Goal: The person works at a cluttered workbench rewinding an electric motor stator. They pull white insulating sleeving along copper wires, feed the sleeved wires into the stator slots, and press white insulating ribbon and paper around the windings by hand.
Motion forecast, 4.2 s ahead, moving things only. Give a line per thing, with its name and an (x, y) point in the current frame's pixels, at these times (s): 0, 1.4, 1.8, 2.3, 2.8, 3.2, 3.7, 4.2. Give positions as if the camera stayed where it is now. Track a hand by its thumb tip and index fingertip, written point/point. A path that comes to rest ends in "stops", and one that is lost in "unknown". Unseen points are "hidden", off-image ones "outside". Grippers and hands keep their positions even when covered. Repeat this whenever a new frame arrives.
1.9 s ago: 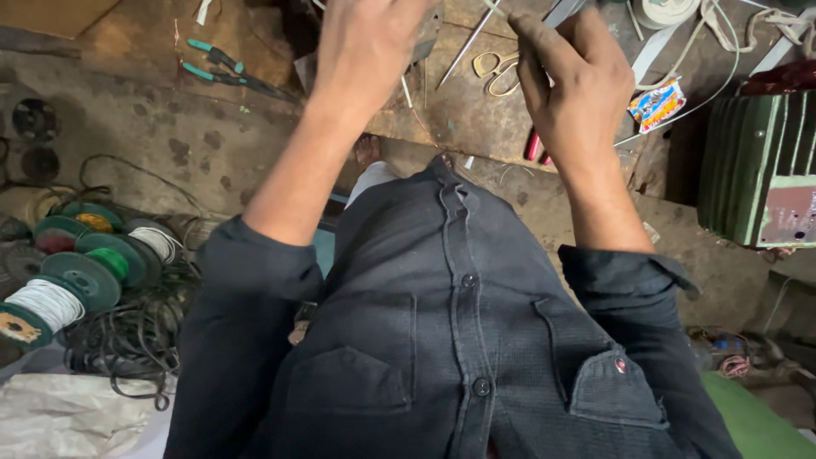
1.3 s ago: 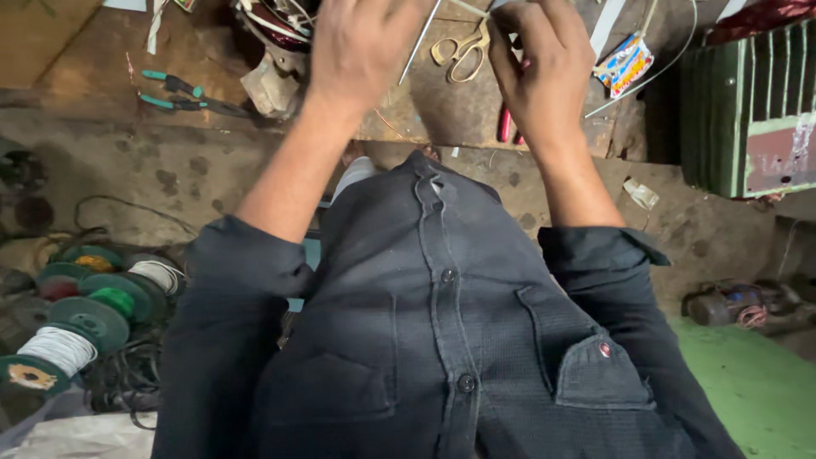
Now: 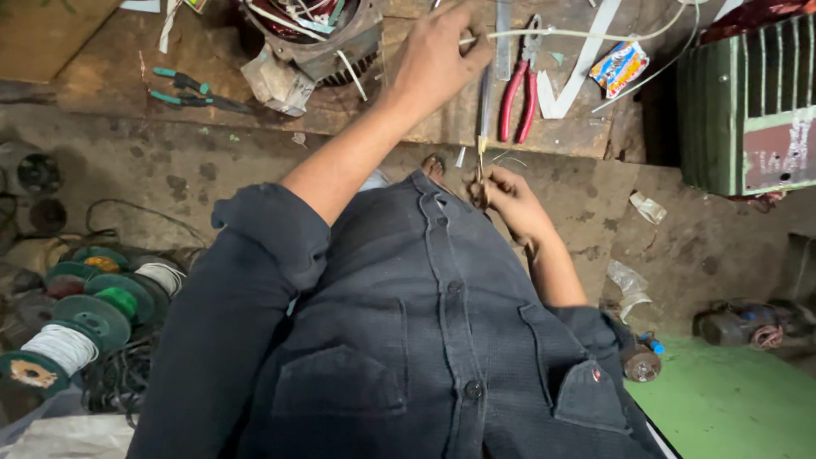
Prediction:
brass-handled scissors: (482, 138) hidden (503, 73) stops
white insulating sleeve piece: (469, 40) (788, 162) outside outside outside (745, 154) outside outside
thin copper lead wire: hidden hidden (689, 191) (692, 188) (654, 167) (569, 83) outside hidden
left hand: (483, 44)/(473, 32) (582, 19)/outside (624, 191)/(678, 173) (642, 188)/(692, 170) (661, 200)/(709, 152) (500, 55)/(523, 29) outside outside
right hand: (482, 178)/(477, 178) (708, 166)/(698, 158) (790, 228)/outside (779, 223)/outside (720, 189)/(766, 185) (626, 110)/(647, 98) outside outside

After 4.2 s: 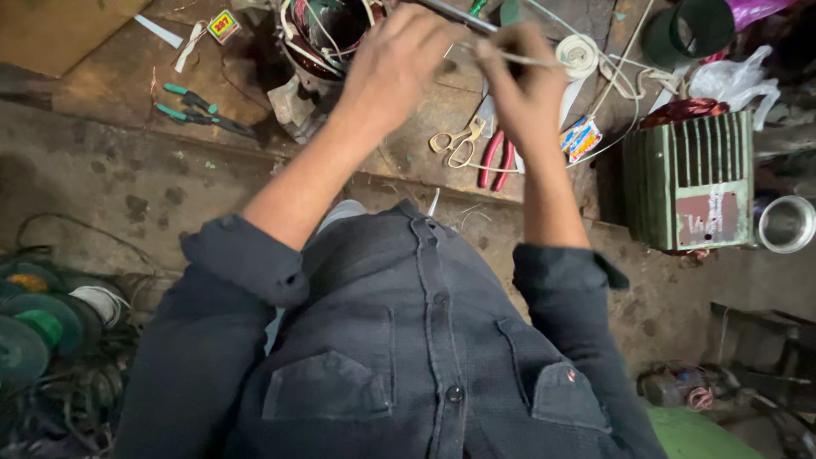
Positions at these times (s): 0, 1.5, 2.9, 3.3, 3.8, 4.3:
thin copper lead wire: hidden hidden (403, 200) (415, 206) (425, 175) hidden
left hand: (443, 53)/(462, 26) (401, 134)/(406, 132) (386, 161)/(379, 152) (394, 152)/(388, 135) (387, 122)/(400, 119) (385, 124)/(381, 123)
right hand: (487, 43)/(497, 50) (472, 174)/(469, 166) (459, 112)/(451, 110) (445, 101)/(427, 91) unknown

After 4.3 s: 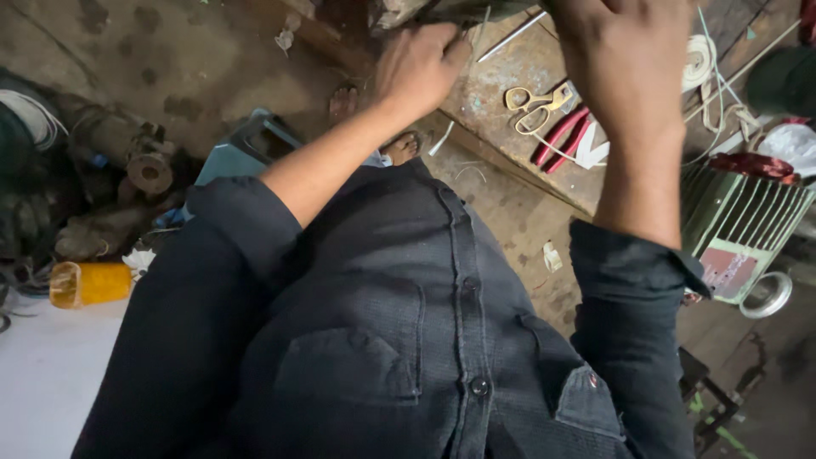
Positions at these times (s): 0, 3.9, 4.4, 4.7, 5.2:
thin copper lead wire: hidden (463, 154) (449, 167) (452, 159) (465, 199)
right hand: (563, 21)/(564, 8) (456, 198)/(456, 206) (452, 217)/(437, 223) (466, 189)/(452, 190) (506, 237)/(494, 226)

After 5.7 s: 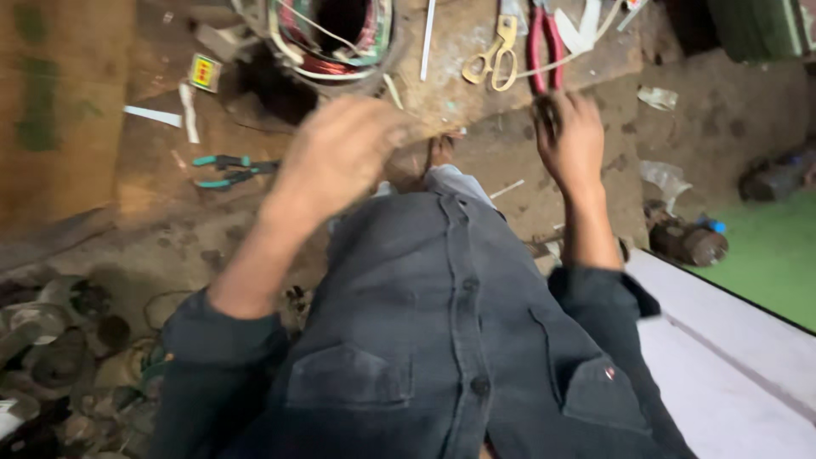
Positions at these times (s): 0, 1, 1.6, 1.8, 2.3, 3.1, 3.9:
brass-handled scissors: (506, 31) (506, 31) (506, 31) (506, 31) (506, 31) (505, 64) (512, 90)
white insulating sleeve piece: hidden hidden (407, 27) (418, 39) (437, 39) (445, 54) (456, 50)
thin copper lead wire: (463, 159) (393, 136) (393, 136) hidden hidden hidden hidden
left hand: (399, 138)/(403, 124) (340, 57)/(333, 24) (343, 68)/(349, 43) (401, 69)/(404, 39) (437, 57)/(429, 39) (453, 59)/(444, 44) (466, 55)/(462, 38)
right hand: (534, 113)/(539, 103) (398, 39)/(381, 26) (449, 20)/(448, 3) (454, 37)/(452, 23) (451, 95)/(453, 69) (463, 108)/(489, 95) (493, 123)/(491, 137)

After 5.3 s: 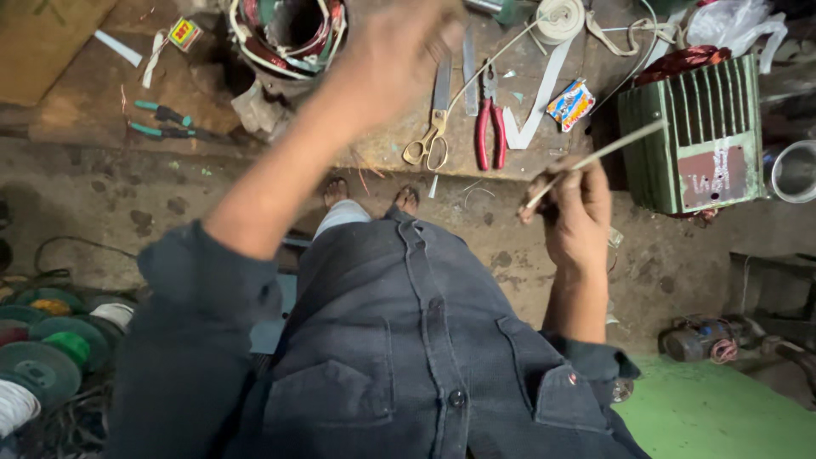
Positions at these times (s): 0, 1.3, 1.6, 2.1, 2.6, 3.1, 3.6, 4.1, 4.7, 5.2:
white insulating sleeve piece: (594, 158) (688, 197) (666, 215) (570, 165) (538, 141) (412, 136) (400, 117) (333, 68) (350, 69) (350, 69)
long white insulating sleeve: (510, 45) (510, 45) (510, 45) (510, 45) (510, 45) (510, 45) (510, 45) (510, 45) (510, 45) outside
thin copper lead wire: (354, 153) (525, 195) (515, 195) (570, 168) (631, 138) (480, 148) (488, 152) (418, 121) hidden hidden
left hand: (475, 21)/(465, 2) (485, 195)/(489, 184) (503, 197)/(507, 171) (532, 203)/(540, 124) (478, 177)/(503, 103) (571, 199)/(567, 191) (617, 256)/(656, 237) (577, 169)/(641, 169) (411, 142)/(444, 121) (263, 52)/(260, 35)
right hand: (571, 175)/(557, 171) (633, 209)/(645, 192) (563, 206)/(583, 202) (500, 167)/(510, 155) (478, 139)/(483, 126) (435, 112)/(443, 101) (390, 61)/(417, 71) (367, 82)/(369, 46) (469, 99)/(463, 80) (528, 14)/outside

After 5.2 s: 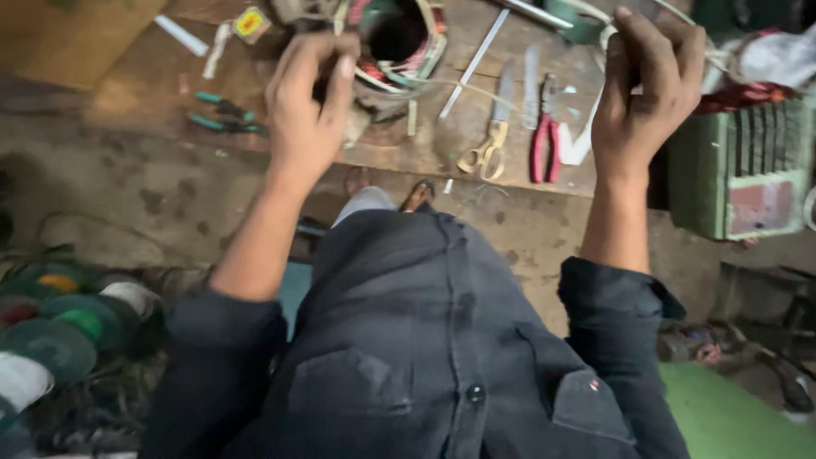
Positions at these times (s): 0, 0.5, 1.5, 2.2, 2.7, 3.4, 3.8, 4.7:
brass-handled scissors: (497, 131) (497, 131) (497, 131) (497, 131) (519, 159) (541, 189) (581, 176) (658, 144)
grey motor stator with copper windings: (389, 54) (401, 40) (414, 45) stops
long white insulating sleeve: (669, 15) (632, 37) (566, 76) (520, 149) (629, 170) (724, 108) (700, 106) (765, 188)
right hand: (615, 44)/(623, 23) (446, 4)/outside (579, 109)/(581, 96) (519, 177)/(525, 180) (480, 178)/(493, 150) (523, 207)/(518, 208) (567, 185)/(547, 201) (678, 235)/(660, 200)

